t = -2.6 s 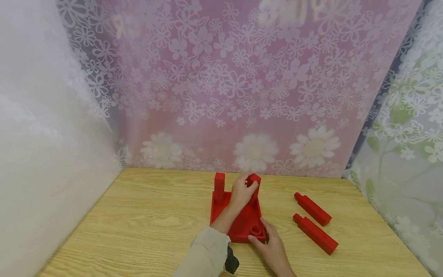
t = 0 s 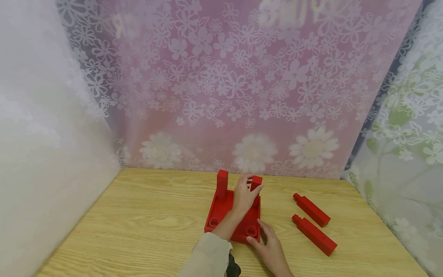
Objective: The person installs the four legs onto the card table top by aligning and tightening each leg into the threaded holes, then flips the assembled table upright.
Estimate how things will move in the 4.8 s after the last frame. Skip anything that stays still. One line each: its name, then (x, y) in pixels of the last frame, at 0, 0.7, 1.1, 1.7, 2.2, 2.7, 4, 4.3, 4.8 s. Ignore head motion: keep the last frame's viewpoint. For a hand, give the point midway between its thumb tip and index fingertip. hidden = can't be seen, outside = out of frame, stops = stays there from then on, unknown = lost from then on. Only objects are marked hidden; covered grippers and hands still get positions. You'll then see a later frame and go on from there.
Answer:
red table leg: (316, 235) (316, 235) (316, 235) (316, 235) (316, 235) (314, 233) (310, 229) (301, 224) (288, 218)
left hand: (262, 180) (233, 199) (220, 212) (219, 217) (219, 217) unknown

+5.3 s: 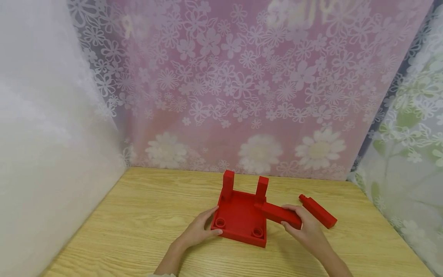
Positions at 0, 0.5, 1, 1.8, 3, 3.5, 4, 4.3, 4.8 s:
red table leg: (278, 215) (262, 212) (248, 213) (237, 210) (225, 210) (223, 209) stops
right hand: (286, 215) (270, 213) (257, 214) (243, 207) (228, 202) (222, 202) (222, 196) stops

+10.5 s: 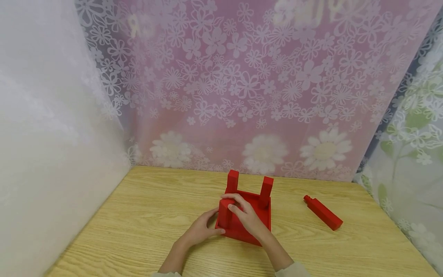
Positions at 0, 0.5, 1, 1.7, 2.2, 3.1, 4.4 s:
right hand: (229, 200) (228, 200) (228, 197) (229, 199) (229, 199) (230, 200) (327, 204)

